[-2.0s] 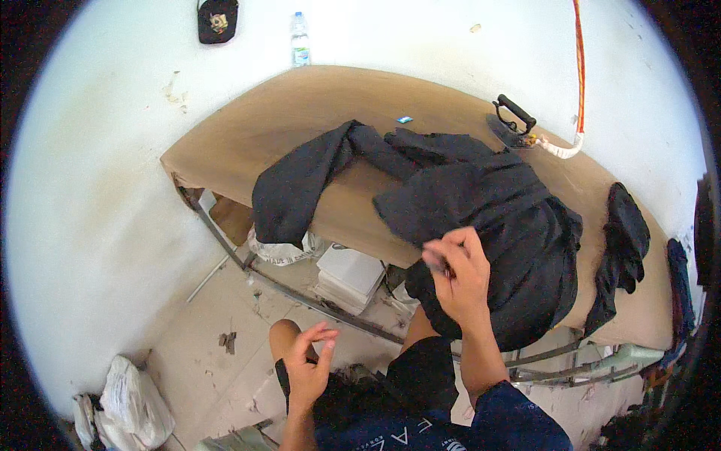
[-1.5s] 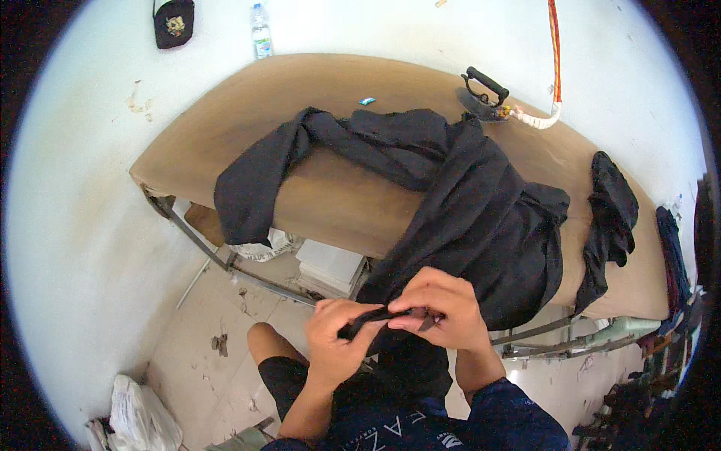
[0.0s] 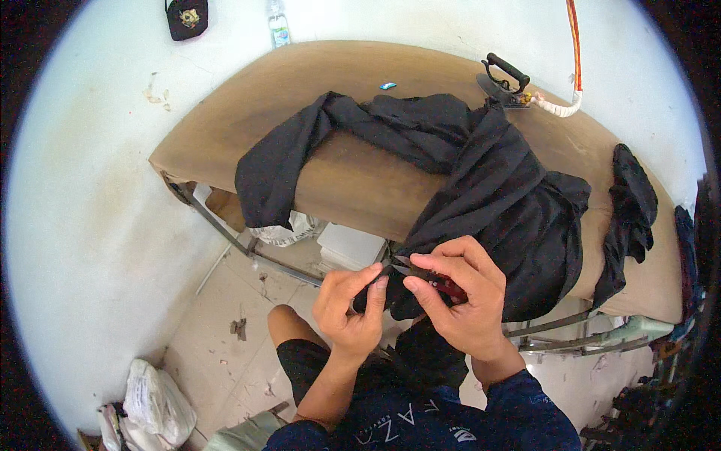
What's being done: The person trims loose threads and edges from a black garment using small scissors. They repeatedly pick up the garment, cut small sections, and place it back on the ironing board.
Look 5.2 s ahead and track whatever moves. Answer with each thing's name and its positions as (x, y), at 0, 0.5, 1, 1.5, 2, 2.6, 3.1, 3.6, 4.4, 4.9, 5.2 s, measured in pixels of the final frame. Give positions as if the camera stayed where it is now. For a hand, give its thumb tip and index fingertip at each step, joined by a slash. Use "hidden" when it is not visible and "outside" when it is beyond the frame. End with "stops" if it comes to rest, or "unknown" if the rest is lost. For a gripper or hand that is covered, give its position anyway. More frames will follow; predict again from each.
small red-handled thread scissors: (434, 280) (435, 282) (437, 285) (421, 290) (414, 281) (444, 309) (474, 329) (489, 323) (497, 322) (494, 314) (478, 321)
left hand: (382, 276)/(375, 265) (380, 279)/(374, 266) (377, 281)/(358, 257) (375, 286)/(366, 265) (385, 290)/(375, 272) (401, 300)/(386, 246) (353, 256)/(381, 249) (344, 240)/(376, 224) (357, 245)/(364, 221) (408, 271)/(391, 240) (438, 285)/(439, 265)
right hand: (412, 281)/(419, 259) (415, 282)/(422, 265) (413, 293)/(426, 265) (412, 298)/(420, 280) (419, 291)/(424, 277) (434, 291)/(424, 287) (458, 315)/(461, 315) (476, 303)/(480, 306) (472, 305)/(481, 311) (459, 306)/(468, 309) (445, 315)/(455, 312)

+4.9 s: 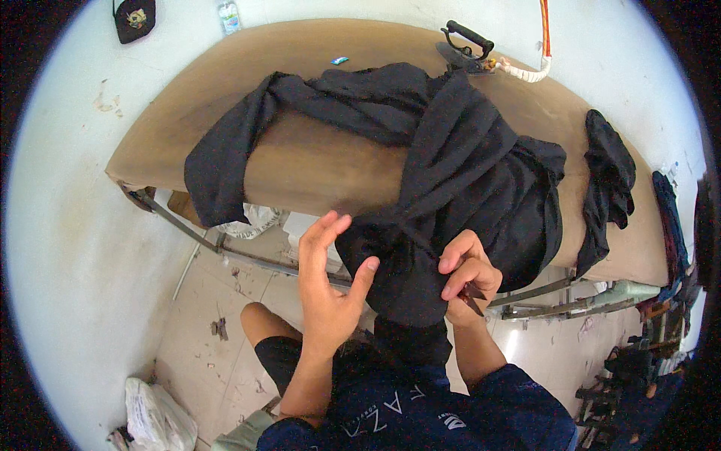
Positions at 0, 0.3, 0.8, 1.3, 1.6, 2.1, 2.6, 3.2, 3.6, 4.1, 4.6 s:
black long-sleeved garment: (453, 158) (452, 158) (452, 157) (451, 165) (449, 163) (447, 161) (443, 165) (438, 162) (437, 166) (447, 172) (445, 168)
small red-handled thread scissors: (470, 295) (453, 304) (448, 308) (479, 305) (466, 291) (477, 284) (416, 262) (474, 220) (463, 272) (430, 306) (448, 302)
left hand: (370, 257)/(346, 225) (404, 270)/(403, 248) (359, 247)/(362, 257) (355, 275)/(365, 261) (345, 241)/(350, 233) (343, 257)/(344, 239) (358, 264)/(354, 261) (333, 260)/(340, 263) (341, 268)/(330, 256) (344, 260)/(335, 239) (288, 230)/(274, 222)
right hand: (430, 290)/(441, 292) (416, 301)/(426, 297) (420, 298)/(425, 299) (439, 299)/(451, 300) (436, 287)/(445, 289) (429, 287)/(444, 270) (381, 260)/(377, 255) (439, 205)/(437, 207) (417, 270)/(439, 222) (392, 280)/(397, 281) (411, 280)/(419, 285)

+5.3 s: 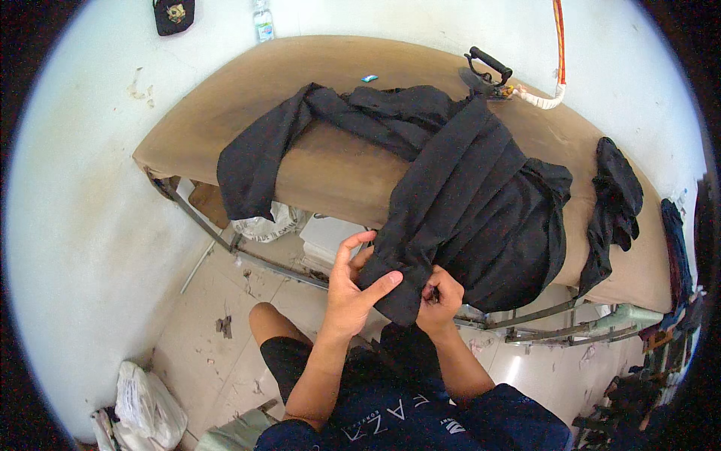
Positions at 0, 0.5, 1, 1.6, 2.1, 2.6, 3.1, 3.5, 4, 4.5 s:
small red-handled thread scissors: (434, 294) (422, 311) (456, 307) (448, 264) (455, 274) (405, 312) (430, 275) (420, 270) (434, 256) (446, 250)
left hand: (392, 271)/(370, 235) (373, 287)/(375, 281) (378, 278)/(365, 276) (387, 287)/(380, 285) (375, 267)/(357, 262) (356, 262)/(336, 256) (366, 263)/(350, 257) (365, 273)/(349, 262) (409, 289)/(388, 245) (400, 265)/(398, 256)
right hand: (415, 286)/(426, 290) (400, 307)/(411, 320) (427, 301)/(426, 292) (417, 280)/(416, 279) (437, 289)/(431, 291) (382, 312)/(383, 309) (382, 270)/(396, 232) (388, 265)/(386, 256) (404, 259)/(398, 260) (412, 248)/(412, 245)

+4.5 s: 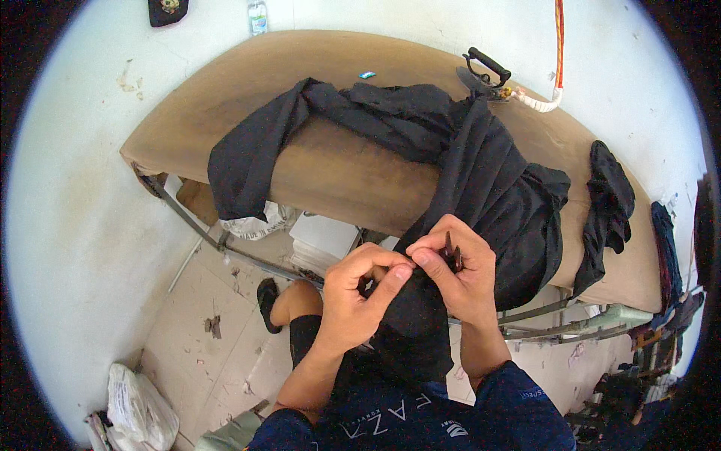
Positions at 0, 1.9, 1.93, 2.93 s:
small red-handled thread scissors: (452, 254) (448, 277) (448, 275) (436, 285)
left hand: (404, 268)/(401, 259) (269, 262)/(252, 250) (272, 264)/(256, 250) (369, 248)/(372, 246)
right hand: (418, 252)/(417, 247) (421, 272)/(425, 256) (419, 270)/(423, 255) (418, 291)/(417, 256)

